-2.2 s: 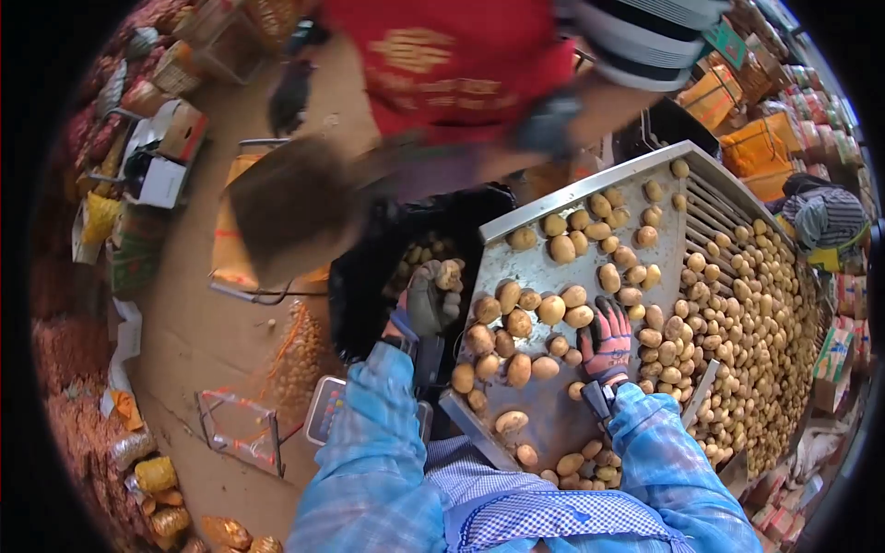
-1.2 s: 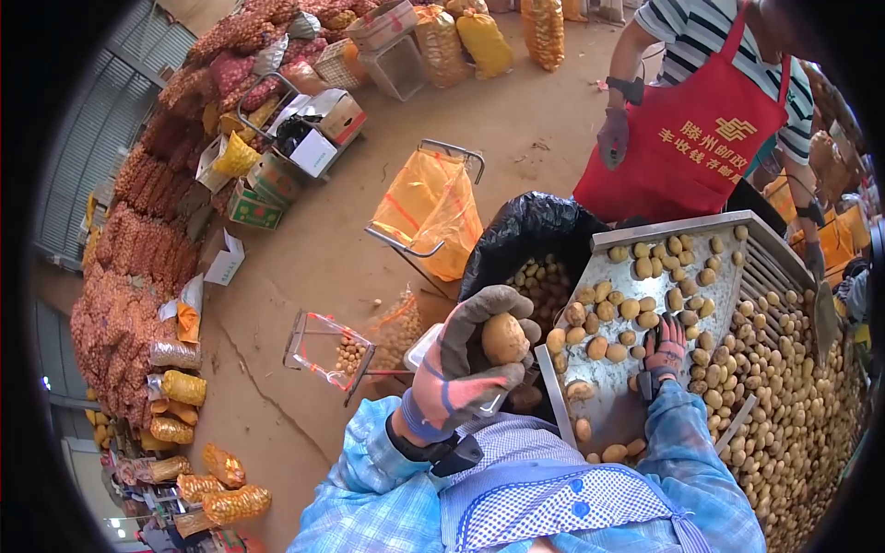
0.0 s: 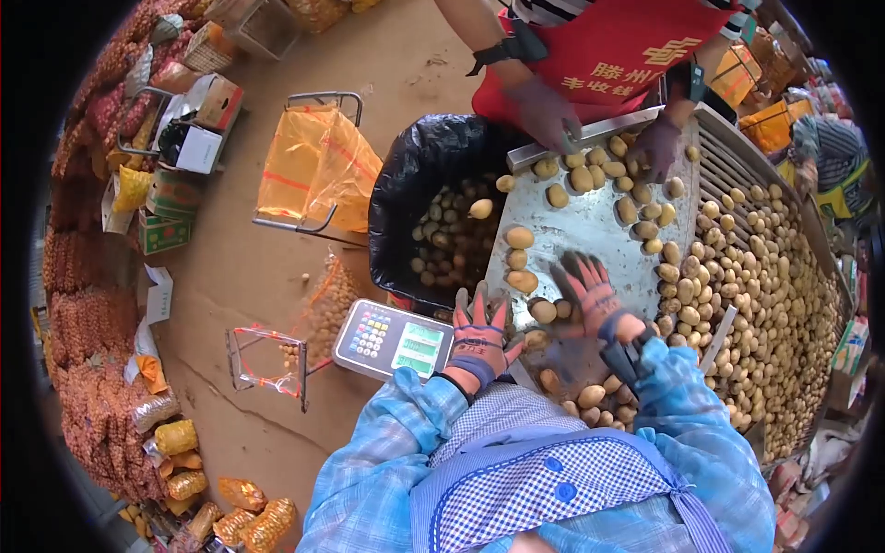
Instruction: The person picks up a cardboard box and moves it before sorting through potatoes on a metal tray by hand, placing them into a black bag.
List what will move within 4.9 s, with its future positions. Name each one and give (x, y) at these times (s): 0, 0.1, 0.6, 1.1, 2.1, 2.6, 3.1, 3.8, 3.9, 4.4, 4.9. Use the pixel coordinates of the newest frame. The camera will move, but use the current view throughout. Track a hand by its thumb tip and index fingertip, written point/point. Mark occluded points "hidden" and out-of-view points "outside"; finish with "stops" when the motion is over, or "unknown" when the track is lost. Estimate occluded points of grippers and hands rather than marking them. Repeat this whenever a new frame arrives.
right hand: (561, 332)/(557, 267) (563, 346)/(551, 286) (543, 218)/(557, 169) (532, 217)/(549, 169) (536, 281)/(559, 224) (611, 236)/(648, 203) (550, 218)/(587, 169) (519, 234)/(547, 193) (536, 215)/(570, 177) (507, 277)/(518, 238) (523, 292)/(524, 263)

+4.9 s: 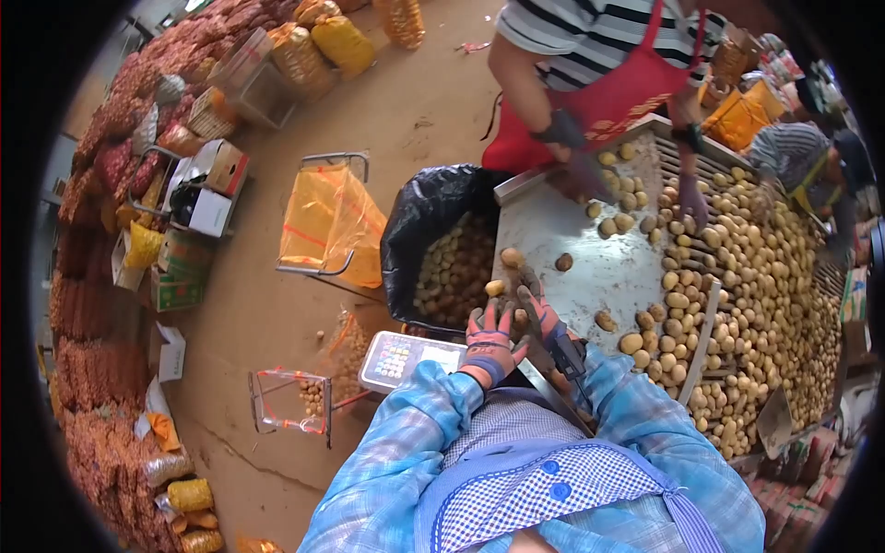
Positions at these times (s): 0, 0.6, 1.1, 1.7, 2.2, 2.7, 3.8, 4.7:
long metal divider bar: (701, 341) (701, 341) (701, 341) (701, 341) (694, 360) (645, 331) (524, 268) (529, 256)
left hand: (524, 346)/(508, 305) (532, 337)/(519, 304) (540, 326)/(548, 296) (558, 386)/(574, 358) (553, 382)/(572, 355) (616, 373)/(638, 360) (541, 281)/(543, 272) (560, 300)/(572, 268)
right hand: (521, 293)/(520, 273) (598, 428)/(626, 401) (611, 456)/(641, 446) (615, 443)/(646, 433) (664, 422)/(689, 417) (636, 418)/(659, 400) (623, 440)/(648, 420) (647, 437)/(675, 427)

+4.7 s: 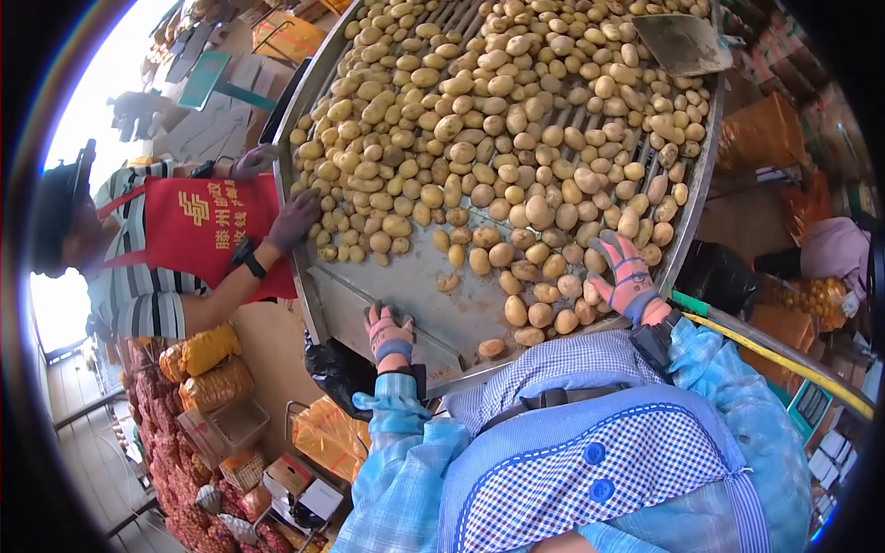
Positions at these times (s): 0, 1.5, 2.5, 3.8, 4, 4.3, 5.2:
long metal divider bar: (384, 312) (362, 297) stops
long knobbly potato: hidden hidden (529, 151) (602, 271) (607, 275) (606, 270) (604, 265)
large smooth oval potato: hidden hidden hidden (544, 176) (610, 250) (621, 326) (605, 307)
left hand: (411, 324)/(387, 301) (530, 292)/(529, 256) (476, 196)/(457, 156) (540, 171)/(540, 156) (601, 247)/(610, 222) (586, 302)/(594, 251) (422, 127)/(400, 110)
right hand: (594, 281)/(602, 238) (611, 326)/(615, 290) (558, 313)/(553, 277) (623, 263)/(604, 253) (648, 255)/(604, 247) (657, 270)/(611, 271) (611, 276)/(599, 264)

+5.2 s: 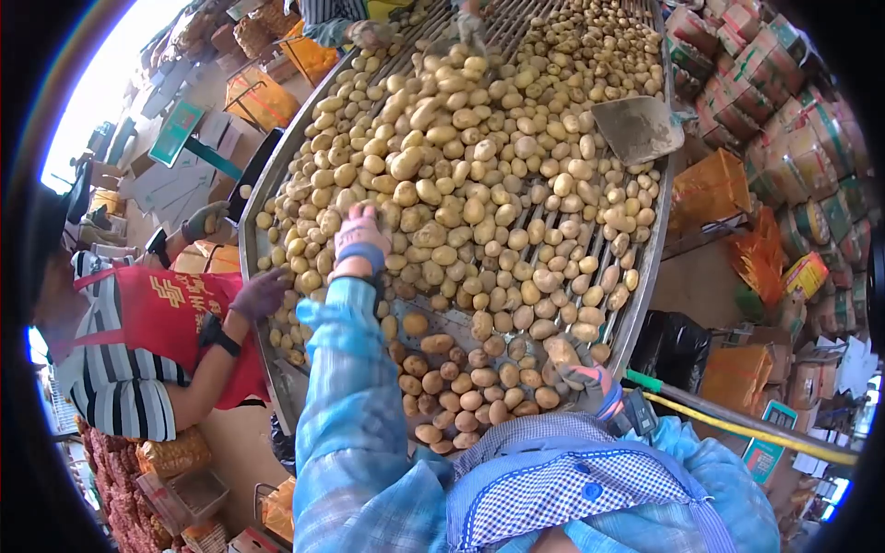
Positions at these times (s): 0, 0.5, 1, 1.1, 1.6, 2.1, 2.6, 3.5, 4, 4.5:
long knobbly potato: (563, 358) (548, 373) (552, 366) (552, 385) (585, 377) (603, 381) (602, 372) (565, 355) (569, 363) (569, 363)
large smooth oval potato: (567, 401) (560, 392) (571, 390) (576, 419) (593, 424) (622, 424) (613, 418) hidden hidden hidden
left hand: (391, 233)/(369, 212) (415, 186)/(406, 153) (513, 305)/(508, 286) (499, 310)/(491, 289) (491, 353)/(483, 324) (488, 414)/(486, 383) (512, 404)/(507, 383) (407, 354)/(387, 332) (404, 366)/(376, 344) (398, 250)/(376, 230)
right hand: (571, 372)/(558, 360) (552, 405)/(545, 380) (581, 362)/(557, 354) (583, 371)/(557, 363) (611, 373)/(584, 368) (626, 377)/(599, 382) (613, 394)/(601, 377) (561, 395)/(570, 352) (506, 410)/(497, 364) (514, 389)/(504, 368)

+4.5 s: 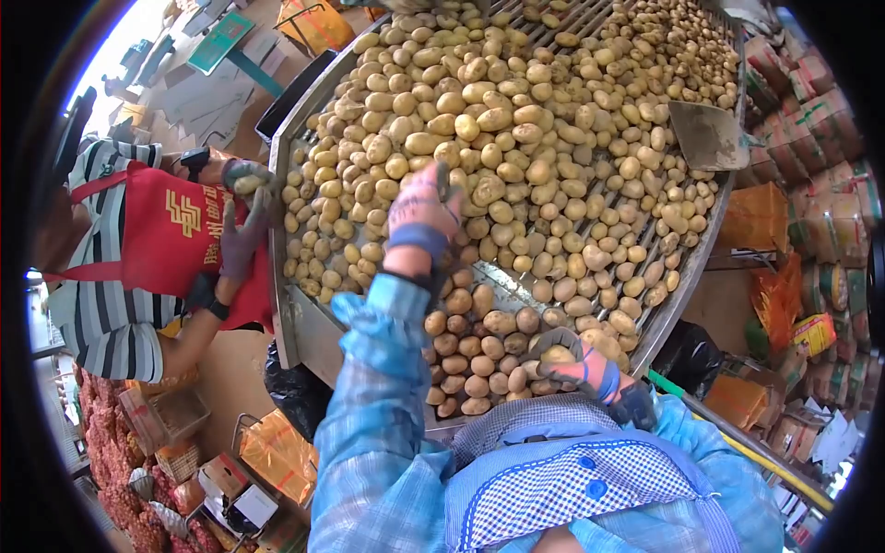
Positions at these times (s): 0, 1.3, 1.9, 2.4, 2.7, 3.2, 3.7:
round pinkish potato: hidden (570, 382) (570, 382) (562, 417) (568, 400) (562, 380) (539, 391)
left hand: (458, 192)/(436, 165) (487, 372)/(492, 347) (488, 407)/(481, 373) (500, 355)/(487, 335) (476, 323)/(456, 284) (473, 345)/(459, 299) (399, 324)/(373, 300)
right hand: (550, 367)/(543, 342) (589, 383)/(603, 338) (587, 391)/(605, 347) (584, 421)/(565, 394) (573, 417)/(562, 397) (575, 390)/(563, 367) (562, 406)/(543, 377)

